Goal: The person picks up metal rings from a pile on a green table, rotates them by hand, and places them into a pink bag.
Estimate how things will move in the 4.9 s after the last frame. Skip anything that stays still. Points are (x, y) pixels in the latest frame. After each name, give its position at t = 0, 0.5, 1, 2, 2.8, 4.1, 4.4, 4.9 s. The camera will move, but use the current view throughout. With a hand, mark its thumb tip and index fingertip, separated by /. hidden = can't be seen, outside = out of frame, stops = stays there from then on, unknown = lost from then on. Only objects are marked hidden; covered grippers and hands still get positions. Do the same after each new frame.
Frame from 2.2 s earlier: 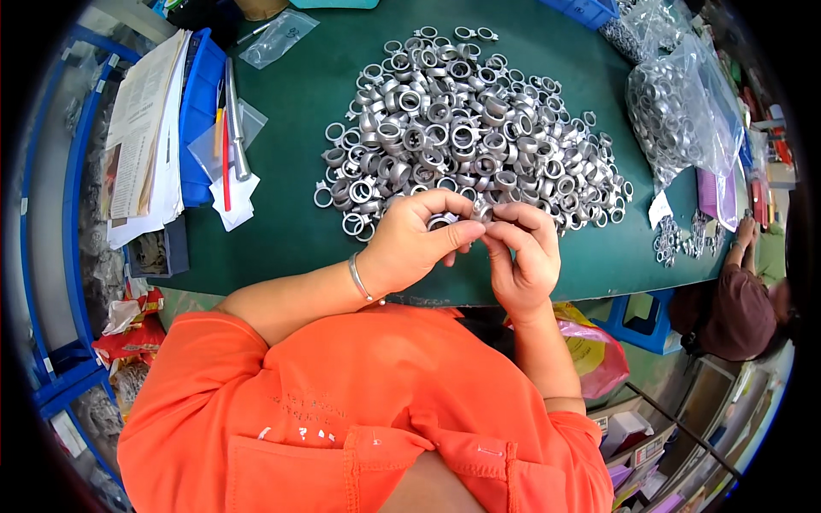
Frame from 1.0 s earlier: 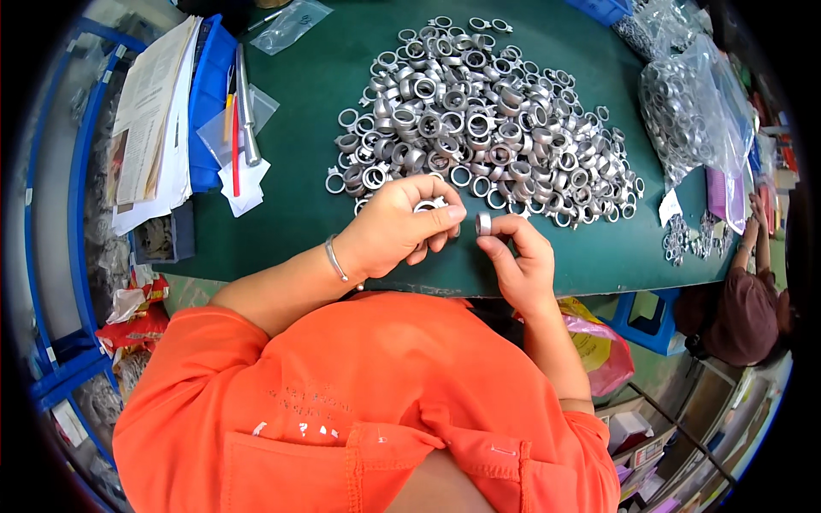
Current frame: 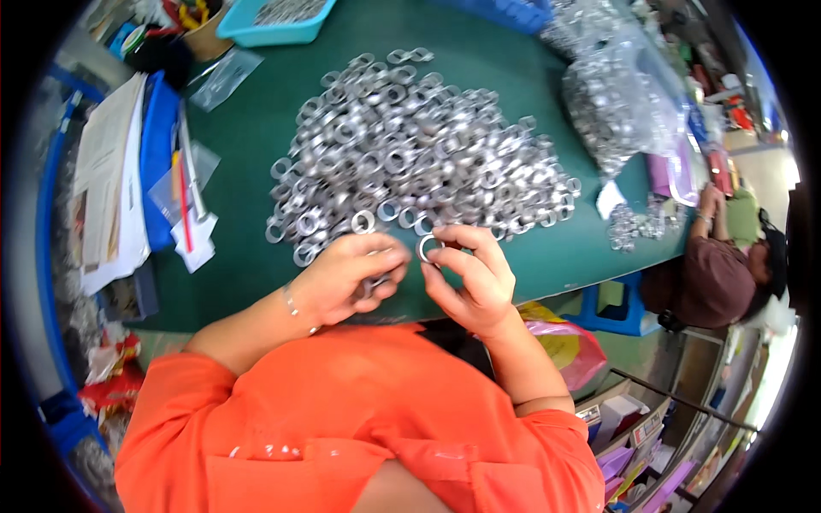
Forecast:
bunch of silver metal rings: (373, 281) (366, 279) (377, 263) (380, 263) (381, 278) (384, 256) (382, 257) (387, 273)
silver metal ring: (431, 249) (618, 139) hidden hidden hidden hidden hidden hidden
silver metal ring: hidden hidden (433, 224) (423, 256) hidden hidden hidden hidden
silver metal ring: hidden hidden hidden hidden (445, 220) (442, 249) (433, 262) hidden
left hand: (400, 251)/(401, 259) (387, 245)/(388, 253) (402, 251)/(403, 257) (410, 269)/(410, 255) (402, 246)/(403, 253) (415, 254)/(418, 258) (411, 246)/(420, 259) (411, 252)/(411, 258)
right hand: (429, 264)/(437, 256) (600, 119)/(597, 108) (437, 232)/(440, 220) (418, 274)/(441, 245) (445, 235)/(451, 229) (433, 266)/(470, 236) (423, 272)/(445, 260) (441, 236)/(449, 232)

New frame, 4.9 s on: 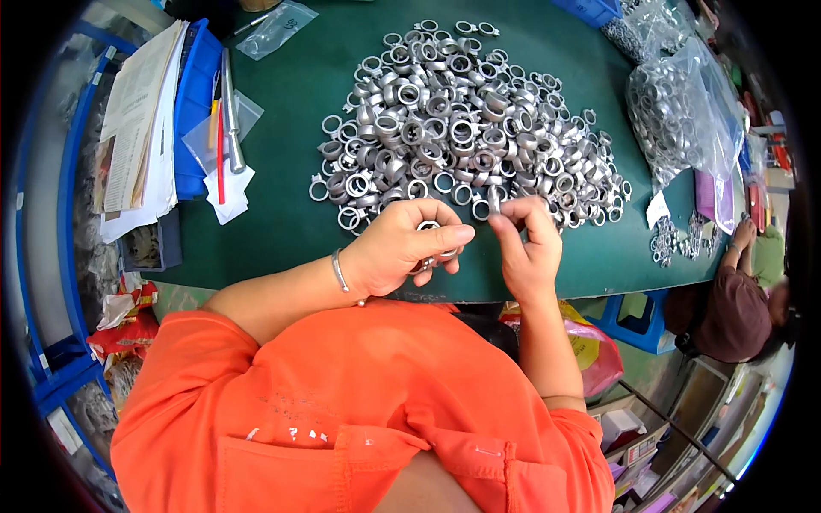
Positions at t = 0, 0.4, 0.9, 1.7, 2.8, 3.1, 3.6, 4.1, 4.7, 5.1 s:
bunch of silver metal rings: (434, 249) (432, 234) (433, 271) (433, 250) (582, 311) (560, 358) hidden hidden hidden hidden
silver metal ring: (494, 200) (484, 232) hidden hidden hidden hidden hidden hidden hidden hidden
silver metal ring: (502, 215) (502, 215) (502, 215) (502, 215) (502, 215) (502, 215) (499, 214) (486, 244) stops
left hand: (463, 230)/(461, 236) (469, 242)/(472, 237) (456, 228)/(469, 253) (466, 237)/(467, 236) (513, 256)/(516, 247) (490, 230)/(491, 225) (452, 216)/(456, 208) (468, 261)/(470, 250) (463, 258)/(468, 250) (464, 242)/(469, 233)
right hand: (492, 217)/(500, 215) (482, 243)/(483, 237) (496, 263)/(488, 263) (483, 242)/(486, 234) (606, 308)/(603, 286) (583, 361)/(574, 355) (495, 226)/(499, 220) (496, 249)/(499, 236) (473, 263)/(484, 227) (467, 257)/(491, 233)

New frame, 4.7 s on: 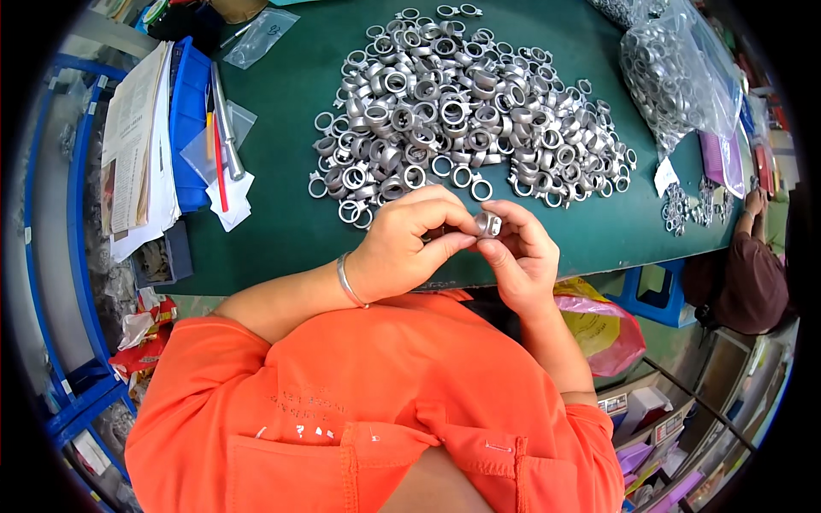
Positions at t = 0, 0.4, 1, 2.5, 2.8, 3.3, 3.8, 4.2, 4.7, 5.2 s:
silver metal ring: (488, 226) (485, 229) (439, 218) hidden hidden hidden hidden hidden hidden hidden
silver metal ring: (481, 190) (481, 190) (482, 193) (461, 210) (467, 214) hidden hidden hidden hidden hidden
bunch of silver metal rings: hidden hidden hidden (416, 212) (418, 224) (409, 243) (404, 221) (402, 218) (401, 208) (378, 226)
left hand: (466, 240)/(471, 231) (466, 224)/(471, 214) (435, 187)/(462, 194) (451, 220)/(449, 215) (453, 230)/(453, 225) (429, 208)/(433, 215) (428, 197)/(430, 195) (440, 220)/(441, 210) (436, 207)/(445, 196) (386, 189)/(394, 197)
right hand: (478, 245)/(485, 206) (472, 239)/(493, 213) (485, 207)/(488, 196) (464, 227)/(466, 219) (480, 213)/(472, 196) (445, 174)/(440, 162) (445, 207)/(447, 202) (460, 207)/(458, 178) (455, 209)/(467, 193) (427, 139)/(422, 123)

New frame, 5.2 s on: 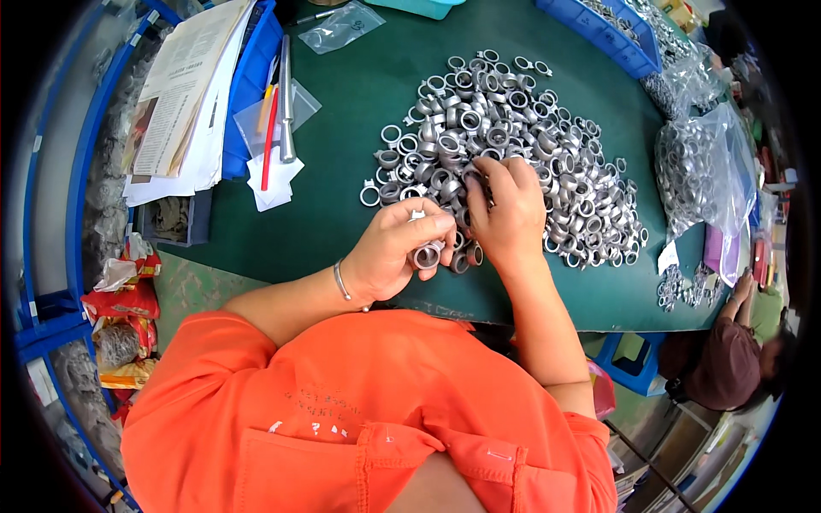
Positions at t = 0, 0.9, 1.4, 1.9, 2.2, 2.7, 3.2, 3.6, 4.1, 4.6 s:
bunch of silver metal rings: (426, 249) (441, 249) (445, 259) (418, 242) (441, 256) (437, 243) (450, 273) (442, 271) (448, 262) (445, 246)
silver metal ring: (476, 173) (499, 241) (484, 238) hidden hidden hidden hidden hidden hidden hidden
silver metal ring: hidden hidden hidden (468, 218) (473, 234) (488, 240) hidden hidden hidden hidden
silver metal ring: hidden hidden hidden hidden hidden hidden hidden (479, 206) (486, 245) (496, 249)
left hand: (443, 218)/(447, 226) (472, 258)/(478, 246) (465, 236)/(477, 229) (425, 211)/(434, 207) (463, 242)/(464, 238) (467, 251)/(465, 246) (461, 226)/(476, 247) (456, 236)/(461, 249) (473, 252)/(479, 256) (471, 258)/(472, 254)
right hand: (483, 180)/(484, 165) (496, 239)/(498, 224) (481, 256)/(492, 254) (464, 233)/(471, 223) (475, 250)/(478, 244) (483, 261)/(518, 228) (456, 278)/(483, 261) (486, 210)/(497, 199) (496, 248)/(504, 231) (484, 265)/(502, 231)

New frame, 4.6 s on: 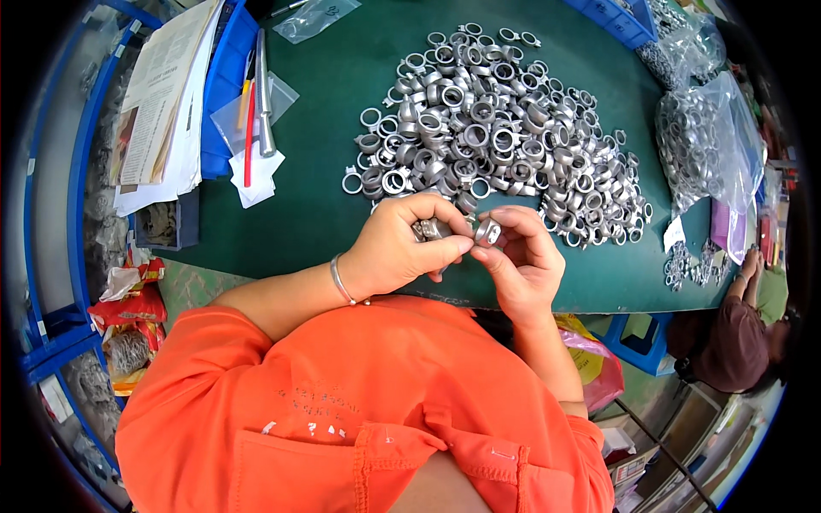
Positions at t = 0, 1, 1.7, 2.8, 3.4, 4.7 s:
bunch of silver metal rings: (432, 231) (600, 334) hidden hidden hidden hidden
silver metal ring: hidden hidden hidden (536, 245) (387, 178) hidden
silver metal ring: hidden hidden hidden (370, 58) (370, 58) (497, 216)
left hand: (461, 243)/(462, 238) (527, 241)/(544, 217) (443, 254)/(457, 166) (515, 234)/(519, 231) (372, 152)/(417, 150) (483, 219)/(487, 209)
right hand: (476, 250)/(493, 213) (624, 329)/(620, 315) (552, 269)/(562, 258) (530, 258)/(537, 256) (434, 98)/(421, 92) (490, 228)/(500, 224)

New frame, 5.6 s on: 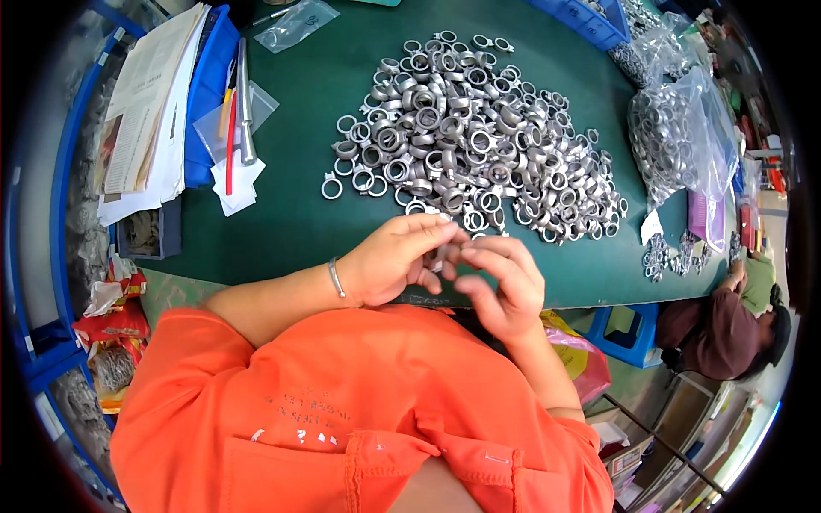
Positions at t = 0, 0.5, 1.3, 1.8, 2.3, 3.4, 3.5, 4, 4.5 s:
silver metal ring: hidden (473, 223) (479, 241) hidden hidden hidden hidden hidden hidden
silver metal ring: hidden hidden (500, 216) (502, 245) (481, 252) hidden hidden hidden hidden
silver metal ring: hidden hidden hidden (498, 217) (498, 217) (504, 219) (500, 225) (484, 242) (482, 248)
bunch of silver metal rings: (436, 259) (420, 233) (422, 231) (444, 265) (438, 255) (438, 278) (432, 263) (438, 249) (433, 244)
left hand: (452, 225)/(466, 238) (455, 240)/(460, 236) (457, 232)/(468, 228) (464, 244)/(463, 252) (469, 271)/(470, 264) (462, 253)/(465, 257) (461, 250)/(463, 252) (466, 259)/(470, 251) (465, 256)/(464, 242)
right hand: (464, 268)/(472, 252) (476, 238)/(481, 235) (479, 251)/(492, 244) (503, 258)/(508, 251) (486, 261)/(491, 256) (501, 228)/(506, 222) (493, 241)/(499, 233) (479, 261)/(499, 235) (475, 259)/(500, 244)

